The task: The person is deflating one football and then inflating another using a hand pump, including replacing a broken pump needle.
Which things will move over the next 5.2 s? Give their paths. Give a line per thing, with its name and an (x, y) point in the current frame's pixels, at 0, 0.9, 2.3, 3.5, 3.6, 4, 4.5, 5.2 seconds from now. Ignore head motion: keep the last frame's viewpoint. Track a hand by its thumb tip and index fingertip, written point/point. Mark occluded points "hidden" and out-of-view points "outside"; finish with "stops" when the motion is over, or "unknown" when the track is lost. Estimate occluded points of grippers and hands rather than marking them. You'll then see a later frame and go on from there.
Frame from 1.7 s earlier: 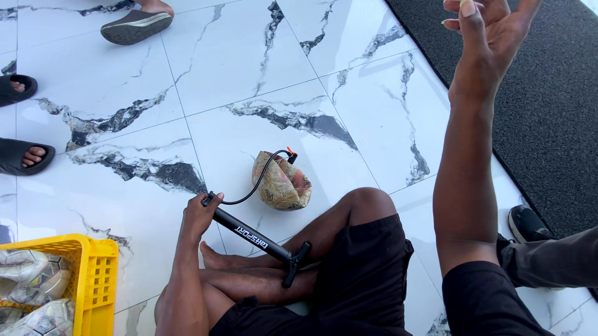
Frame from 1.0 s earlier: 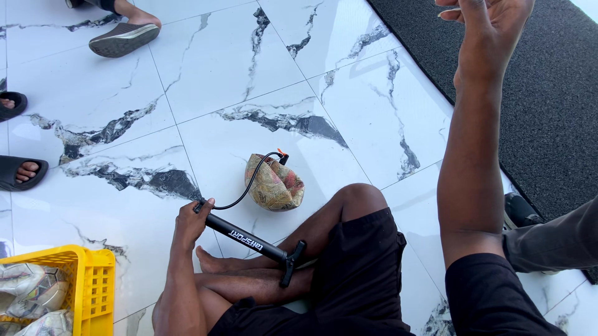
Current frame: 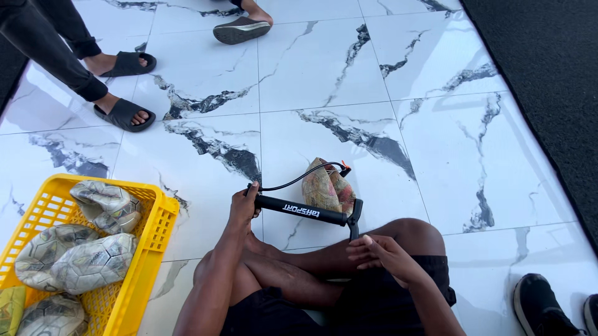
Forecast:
black hand pump with hose and orange lever: (302, 210) (379, 214) (356, 228) (374, 222) (372, 222) (358, 225) (359, 227) (355, 223)
left hand: (257, 183)/(260, 196) (277, 215)/(292, 226) (307, 221)/(309, 235) (300, 218)/(302, 232) (303, 219)/(305, 233) (309, 221)/(309, 231) (305, 218)/(309, 234) (297, 222)/(306, 233)
right hand: (362, 238)/(350, 252) (409, 195)/(408, 205) (378, 204)/(378, 214) (401, 201)/(401, 210) (398, 202)/(397, 211) (381, 203)/(382, 210) (387, 205)/(384, 212) (372, 207)/(373, 215)

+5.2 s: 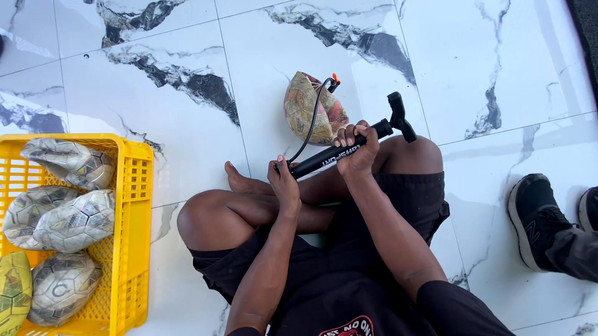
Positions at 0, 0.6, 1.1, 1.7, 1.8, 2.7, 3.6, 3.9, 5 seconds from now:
black hand pump with hose and orange lever: (338, 151) (353, 148) (369, 133) (337, 151) (334, 147) (325, 214) (320, 221) (320, 221) (315, 217)
worn deflated football with pink patches: (314, 110) (314, 110) (314, 110) (314, 110) (314, 110) (311, 126) (299, 134) (301, 135) (302, 122)
left hand: (276, 154)/(288, 164) (271, 155)/(287, 164) (252, 145)/(271, 161) (276, 155)/(289, 164) (277, 155)/(288, 165) (296, 173)/(291, 175) (280, 147)/(280, 149) (282, 150)/(283, 152) (248, 153)/(267, 144)
right hand: (360, 127)/(361, 136) (381, 124)/(381, 132) (400, 113)/(400, 122) (362, 127)/(361, 134) (351, 121)/(353, 122) (326, 125)/(326, 101) (290, 142)/(291, 139) (296, 138)/(294, 140) (311, 121)/(326, 114)

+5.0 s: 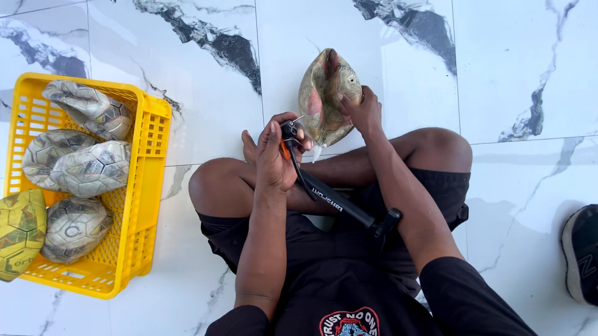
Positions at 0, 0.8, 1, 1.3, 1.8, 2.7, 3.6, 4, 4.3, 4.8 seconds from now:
black hand pump with hose and orange lever: (332, 198) (342, 197) (342, 199) (340, 198) (347, 201) (339, 201) (337, 200) (339, 202) (342, 203) (339, 199)
left hand: (272, 123)/(293, 115) (312, 160)/(319, 144) (313, 162)/(316, 137) (320, 160)/(317, 133) (340, 159)/(327, 121) (321, 162)/(325, 141) (326, 153)/(338, 149) (336, 160)/(344, 156) (338, 155)/(338, 146) (331, 160)/(324, 150)
right hand: (339, 98)/(355, 92) (336, 162)/(335, 158) (333, 156)/(336, 165) (341, 153)/(340, 168) (363, 127)/(352, 144) (341, 139)/(342, 151) (342, 152)/(338, 138) (341, 153)/(343, 156) (346, 142)/(342, 158) (336, 151)/(334, 148)

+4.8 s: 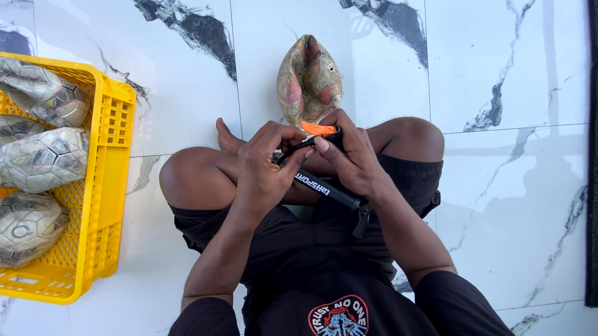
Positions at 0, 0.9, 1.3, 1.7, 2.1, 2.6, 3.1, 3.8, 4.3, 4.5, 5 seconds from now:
left hand: (313, 145)/(306, 134) (316, 147)/(315, 148) (314, 150)/(314, 143) (304, 141)/(311, 146) (310, 154)/(311, 165) (310, 151)/(308, 138) (310, 153)/(306, 153) (313, 161)/(310, 174) (315, 152)/(311, 146) (321, 141)/(312, 158) (315, 132)/(317, 132)
right hand: (319, 136)/(316, 133) (327, 149)/(323, 147) (328, 148)/(322, 154) (324, 139)/(317, 143) (316, 139)/(315, 144) (332, 135)/(324, 140) (317, 144)/(314, 146) (324, 161)/(320, 159) (333, 136)/(324, 151) (335, 133)/(328, 146) (336, 125)/(330, 136)

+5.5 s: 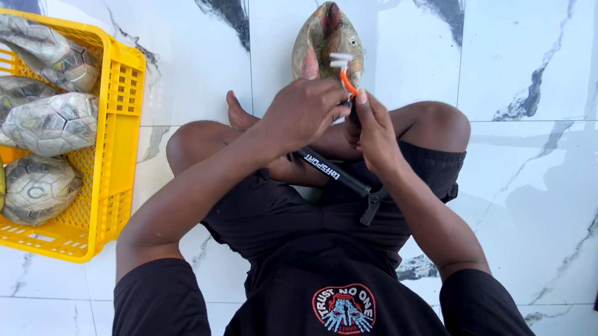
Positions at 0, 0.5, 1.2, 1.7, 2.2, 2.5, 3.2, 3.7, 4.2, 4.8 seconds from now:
left hand: (344, 100)/(338, 97) (354, 111)/(338, 124) (341, 119)/(331, 133) (344, 126)/(336, 142) (338, 132)/(334, 127) (342, 125)/(339, 114) (336, 153)/(324, 169) (333, 139)/(330, 136) (295, 85)/(299, 81) (279, 128)/(284, 123)
right hand: (362, 91)/(347, 112) (358, 100)/(351, 109) (359, 108)/(348, 121) (354, 128)/(342, 127) (355, 126)/(343, 130) (362, 112)/(342, 123) (350, 148)/(338, 136) (351, 133)/(341, 134) (383, 112)/(369, 119) (455, 106)/(455, 113)

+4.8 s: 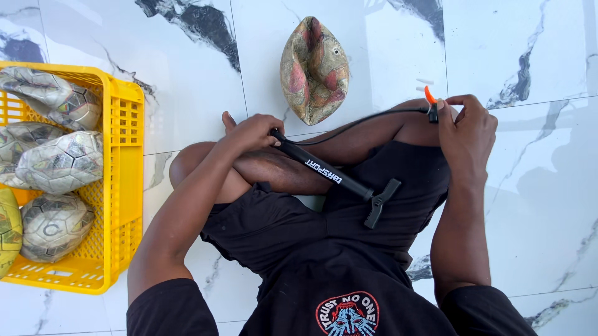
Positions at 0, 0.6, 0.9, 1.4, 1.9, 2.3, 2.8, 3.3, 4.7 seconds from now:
black hand pump with hose and orange lever: (324, 170) (298, 174) (281, 175) (286, 188) (271, 194) (256, 221) (318, 166) (325, 162) (309, 167)
left hand: (276, 143)/(280, 138) (254, 138)/(254, 142) (238, 157)/(246, 148) (267, 162)/(259, 153) (256, 194)/(258, 145) (253, 170)/(305, 154) (287, 110)/(286, 87) (295, 130)/(310, 128) (296, 145)/(311, 140)
right hand: (443, 103)/(444, 109) (265, 165)/(269, 139) (256, 165)/(257, 150) (270, 168)/(270, 164) (280, 163)/(274, 160) (292, 195)/(278, 128) (312, 145)/(313, 126) (331, 118)/(325, 124) (307, 158)/(319, 125)

